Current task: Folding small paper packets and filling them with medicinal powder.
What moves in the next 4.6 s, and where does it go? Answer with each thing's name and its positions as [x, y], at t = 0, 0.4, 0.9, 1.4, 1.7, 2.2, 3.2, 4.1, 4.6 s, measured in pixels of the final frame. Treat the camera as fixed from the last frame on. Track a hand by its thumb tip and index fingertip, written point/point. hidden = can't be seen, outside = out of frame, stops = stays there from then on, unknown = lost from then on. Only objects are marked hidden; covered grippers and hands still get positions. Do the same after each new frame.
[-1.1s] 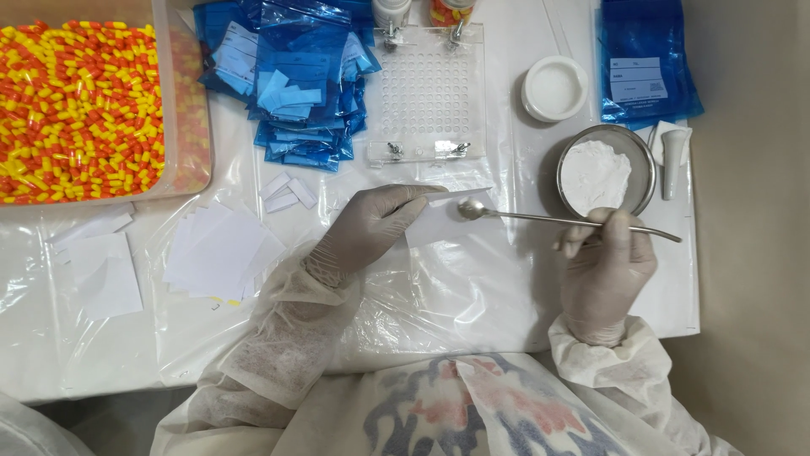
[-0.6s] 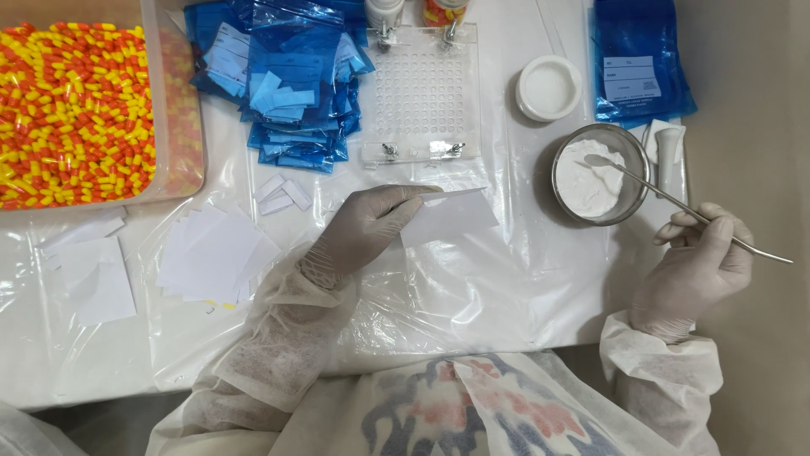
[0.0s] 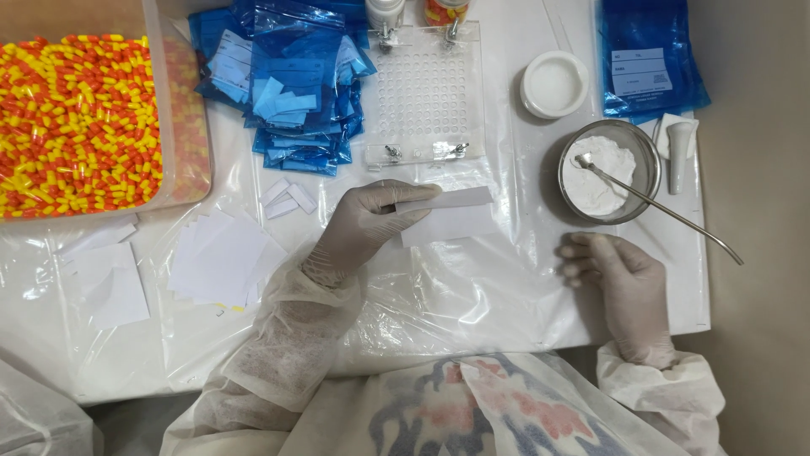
left hand: [424, 210]/[434, 192] [429, 199]/[439, 191] [437, 205]/[442, 188] [435, 204]/[436, 197] [435, 200]/[436, 194] [433, 197]/[436, 196] [432, 188]/[444, 183] stops
right hand: [590, 236]/[565, 241] [503, 193]/[493, 184] [451, 207]/[447, 193] [442, 207]/[440, 196] [443, 200]/[442, 191] [448, 198]/[444, 187] [451, 200]/[452, 170] [436, 208]/[436, 196] [438, 205]/[440, 196]

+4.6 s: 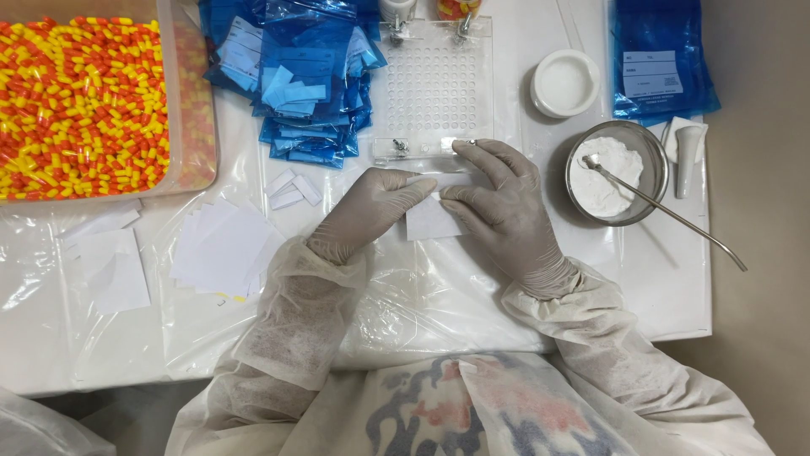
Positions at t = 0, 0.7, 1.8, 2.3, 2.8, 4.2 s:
creased white paper sheet: [444, 209] [445, 210] [461, 204] [457, 202] [453, 212] [448, 210]
left hand: [437, 177]/[451, 187] [436, 176]/[450, 183] [433, 182]/[442, 205] [431, 183]/[447, 180] [440, 190]/[455, 174] [443, 183]/[447, 177]
right hand: [444, 200]/[446, 192] [443, 196]/[447, 192] [610, 116]/[608, 112] [512, 173]/[512, 145] [484, 187]/[484, 161] [451, 189]/[450, 185]

